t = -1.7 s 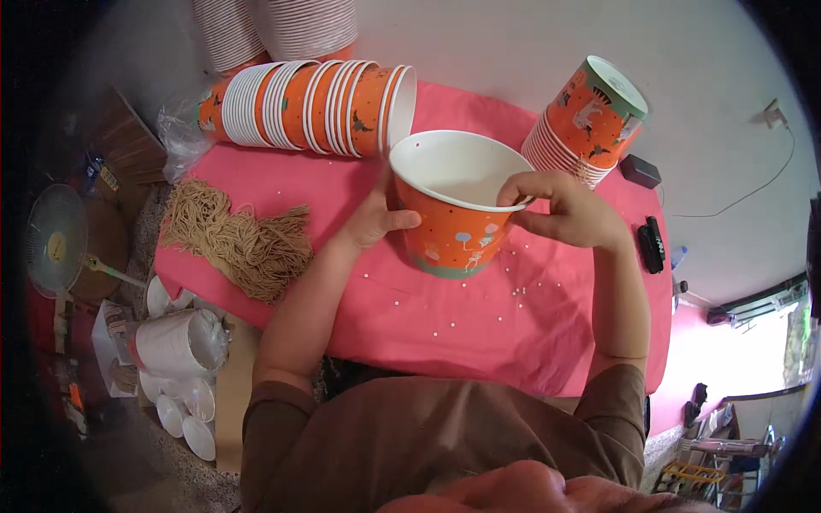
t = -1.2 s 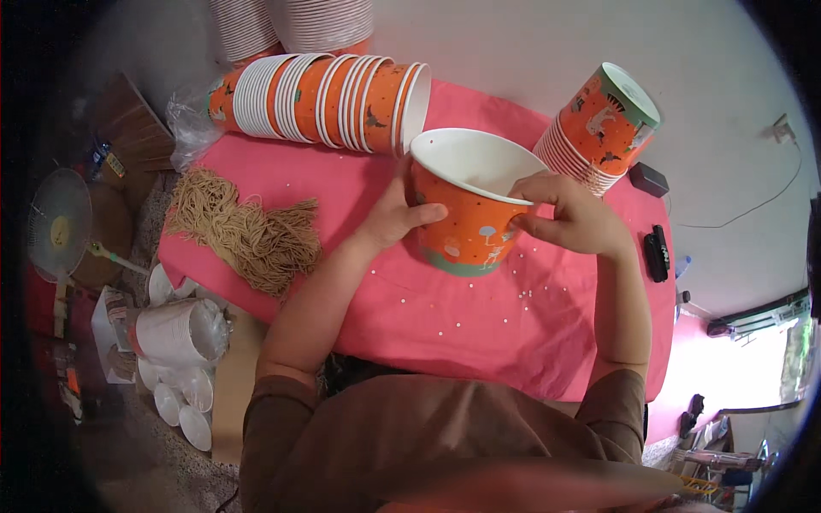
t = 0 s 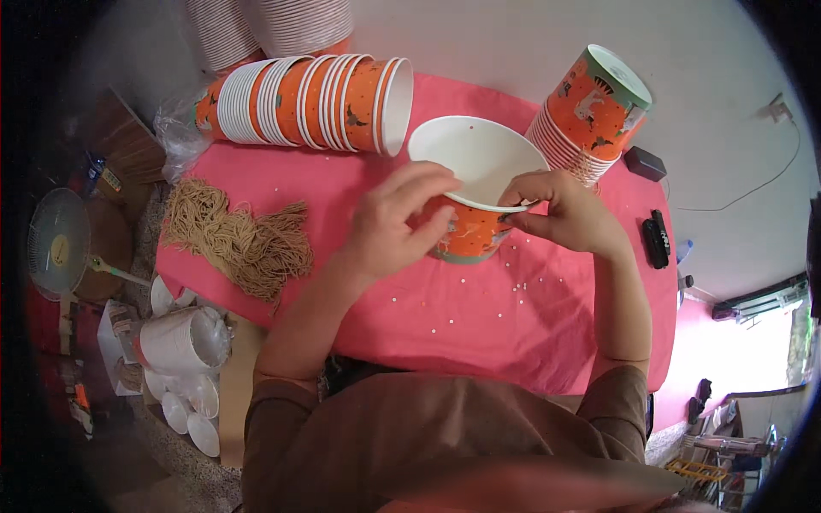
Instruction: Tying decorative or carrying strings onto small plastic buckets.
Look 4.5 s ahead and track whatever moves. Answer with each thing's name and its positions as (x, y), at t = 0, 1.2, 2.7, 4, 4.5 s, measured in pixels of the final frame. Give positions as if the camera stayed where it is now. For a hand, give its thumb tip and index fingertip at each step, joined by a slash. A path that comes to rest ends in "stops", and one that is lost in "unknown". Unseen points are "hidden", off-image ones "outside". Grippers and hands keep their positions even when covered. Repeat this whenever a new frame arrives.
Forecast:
orange patterned paper bucket: (476, 190) (473, 175) (466, 171) (468, 174) (462, 176)
piece of tan twine: hidden hidden (386, 235) (354, 223) (442, 218)
left hand: (443, 207)/(453, 185) (456, 236)/(457, 193) (378, 238)/(377, 238) (450, 216)/(441, 215) (411, 247)/(415, 235)
right hand: (515, 223)/(506, 212) (487, 225)/(484, 212) (478, 218)/(476, 205) (467, 204)/(460, 202) (607, 149)/(608, 143)

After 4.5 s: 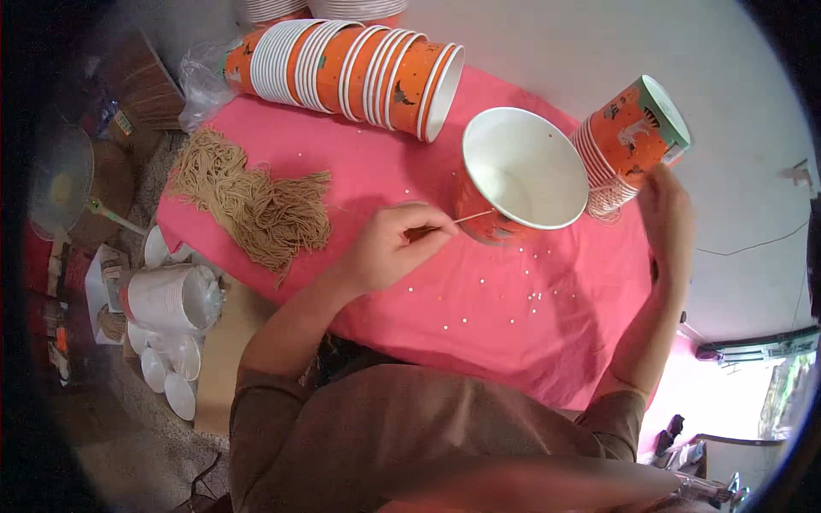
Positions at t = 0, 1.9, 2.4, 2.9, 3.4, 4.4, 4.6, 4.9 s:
piece of tan twine: (480, 214) (488, 194) (492, 198) (479, 254) (479, 256) (473, 254) stops
left hand: (446, 238)/(452, 227) (468, 174)/(473, 178) (459, 200)/(464, 196) (468, 206)/(473, 204) (462, 201)/(458, 195) (460, 210)/(465, 213) (461, 213)/(468, 215) (464, 217)/(470, 213)
right hand: (647, 181)/(649, 174) (518, 202)/(524, 184) (523, 205)/(525, 192) (488, 206)/(491, 193) (479, 198)/(490, 198) (486, 230)/(488, 205) (483, 236)/(482, 211) (500, 235)/(501, 217)

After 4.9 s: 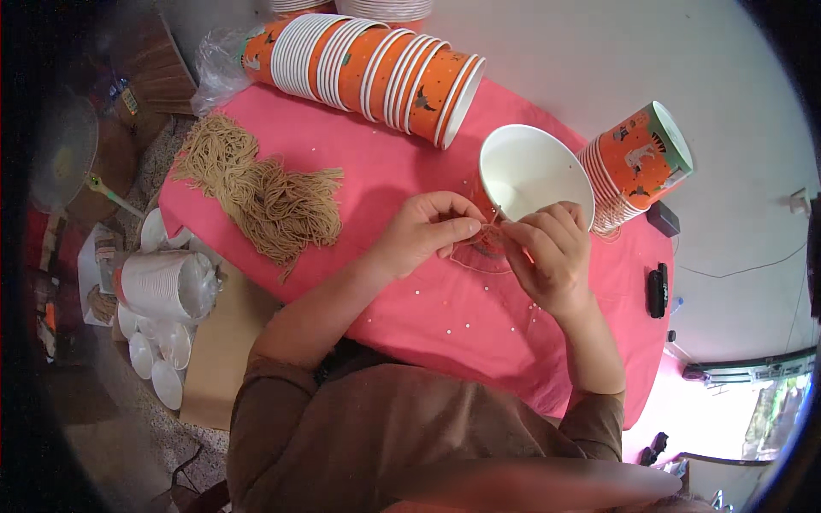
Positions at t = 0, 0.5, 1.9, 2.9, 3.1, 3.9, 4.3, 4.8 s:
piece of tan twine: (485, 256) (487, 248) (488, 240) (469, 268) (467, 269) (465, 264) (510, 235) (565, 168)
left hand: (475, 226)/(480, 222) (480, 231)/(482, 228) (480, 245)/(484, 248) (495, 218)/(492, 220) (495, 214)/(492, 215) (498, 208)/(493, 207) (491, 252)/(502, 237) (468, 145)/(466, 132)
right hand: (509, 244)/(512, 227) (512, 266)/(511, 245) (478, 264)/(478, 257) (455, 326)/(460, 322) (450, 319)/(454, 314) (439, 323)/(446, 318) (538, 275)/(538, 273) (601, 218)/(599, 205)

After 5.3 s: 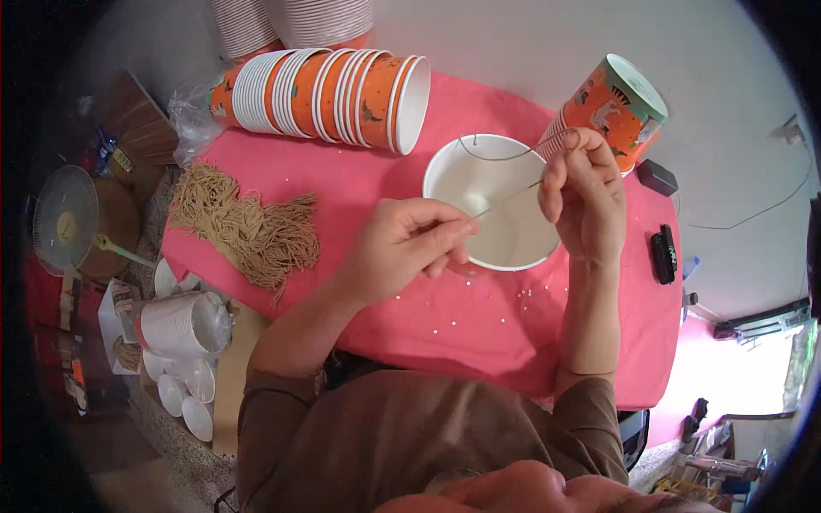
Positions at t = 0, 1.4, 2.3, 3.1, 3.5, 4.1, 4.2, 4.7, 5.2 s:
orange patterned paper bucket: (493, 203) (503, 194) (514, 191) (521, 182) (507, 185) stops
piece of tan twine: (520, 156) (490, 199) (488, 184) (506, 173) (498, 201) (481, 188) (479, 183) (475, 195) (476, 203)
left hand: (463, 230)/(473, 231) (475, 258)/(481, 244) (455, 259)/(469, 244) (459, 203)/(456, 200) (466, 185)/(468, 178) (457, 183)/(468, 184) (458, 185)/(470, 186) (457, 197)/(466, 193) (465, 205)/(466, 201)
right hand: (579, 152)/(564, 137) (539, 244)/(533, 240) (514, 257)/(509, 254) (506, 219)/(506, 206) (525, 207)/(521, 200) (491, 198)/(491, 181) (487, 202)/(489, 187) (487, 196)/(493, 186) (479, 198)/(486, 197)

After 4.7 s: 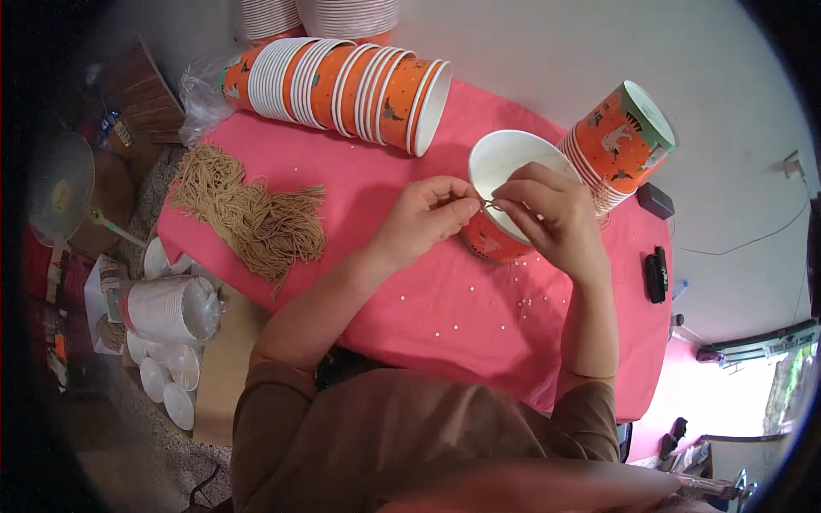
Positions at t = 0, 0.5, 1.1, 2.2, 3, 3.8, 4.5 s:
piece of tan twine: (493, 204) (491, 211) (488, 209) (490, 215) (504, 218) (496, 246) (491, 266)
left hand: (473, 204)/(481, 201) (479, 212)/(481, 209) (463, 202)/(466, 204) (473, 216)/(478, 208) (467, 225)/(473, 218) (435, 252)/(436, 245) (476, 271)/(487, 275)
right hand: (506, 205)/(512, 197) (496, 207)/(502, 206) (491, 206)/(496, 200) (502, 224)/(507, 215) (510, 245)/(514, 230) (503, 289)/(499, 271) (505, 276)/(507, 260)

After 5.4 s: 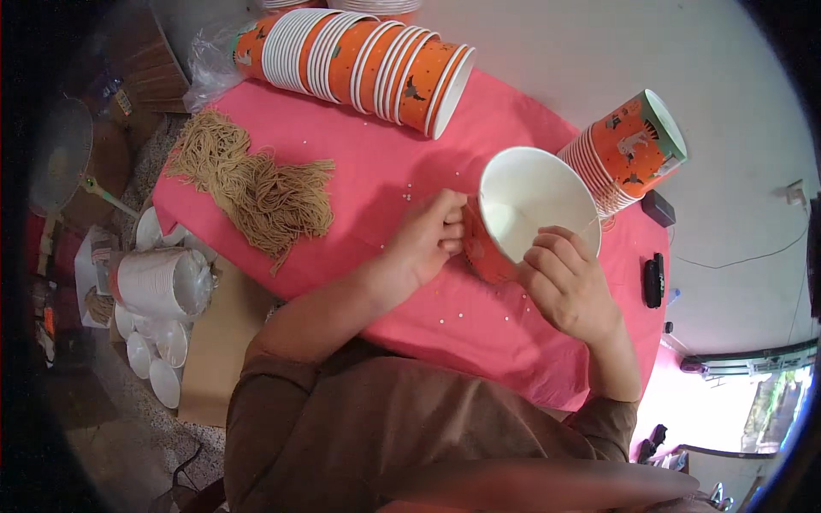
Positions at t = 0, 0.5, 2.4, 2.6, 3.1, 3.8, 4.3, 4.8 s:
orange patterned paper bucket: (535, 214) (545, 184) (545, 184) (545, 184) (527, 198) (549, 221) (682, 119) (637, 135)
piece of tan twine: (564, 239) (550, 233) (515, 225) (517, 225) (544, 196) (510, 160) (683, 164) hidden
left hand: (464, 194)/(456, 205) (491, 210)/(491, 209) (509, 201)/(504, 203) (494, 176)/(500, 171) (485, 175)/(494, 166) (465, 177)/(474, 166) (438, 194)/(445, 194) (439, 201)/(445, 201)
right hand: (530, 288)/(529, 270) (528, 264)/(529, 238) (493, 260)/(497, 252) (507, 247)/(514, 249) (569, 253)/(594, 214) (616, 257)/(635, 227) (744, 135)/(730, 134) (693, 135)/(685, 157)

